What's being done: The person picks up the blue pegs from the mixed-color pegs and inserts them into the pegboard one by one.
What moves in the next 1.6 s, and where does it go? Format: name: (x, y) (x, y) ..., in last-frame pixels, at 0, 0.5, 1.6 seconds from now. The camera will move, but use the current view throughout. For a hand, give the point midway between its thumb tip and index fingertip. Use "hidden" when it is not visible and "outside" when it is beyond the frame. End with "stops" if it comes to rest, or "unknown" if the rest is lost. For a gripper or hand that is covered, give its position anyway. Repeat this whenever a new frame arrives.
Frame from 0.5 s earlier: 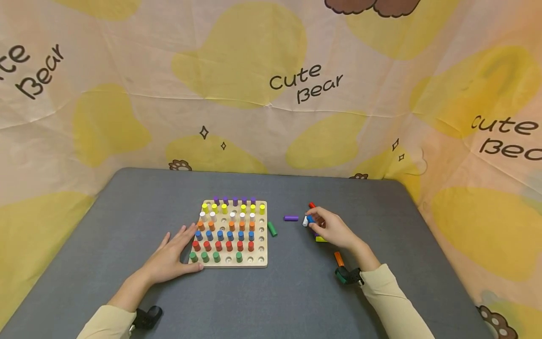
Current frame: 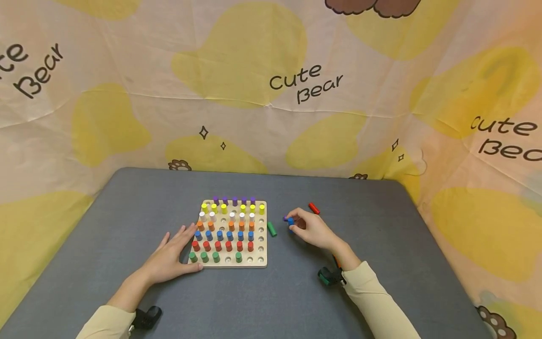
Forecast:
blue cylindrical peg: (291, 221) (274, 229) hidden
right hand: (285, 224) (268, 232) unknown

